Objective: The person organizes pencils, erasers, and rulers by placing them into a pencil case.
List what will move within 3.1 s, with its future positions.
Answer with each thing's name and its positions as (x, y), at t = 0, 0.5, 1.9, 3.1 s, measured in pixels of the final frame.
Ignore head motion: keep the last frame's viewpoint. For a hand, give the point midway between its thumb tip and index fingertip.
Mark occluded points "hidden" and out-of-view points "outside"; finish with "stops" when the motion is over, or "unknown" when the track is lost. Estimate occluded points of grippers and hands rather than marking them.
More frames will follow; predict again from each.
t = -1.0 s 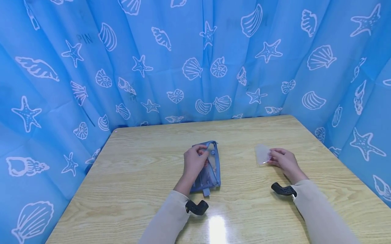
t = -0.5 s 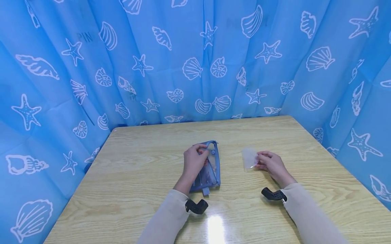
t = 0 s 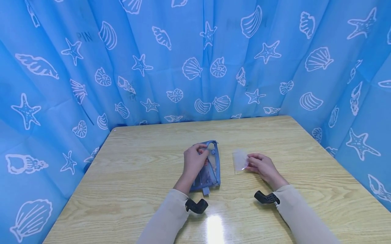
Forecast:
translucent white square pad: (241, 161) (231, 165) (222, 170) hidden
right hand: (251, 157) (241, 162) (231, 166) (228, 167)

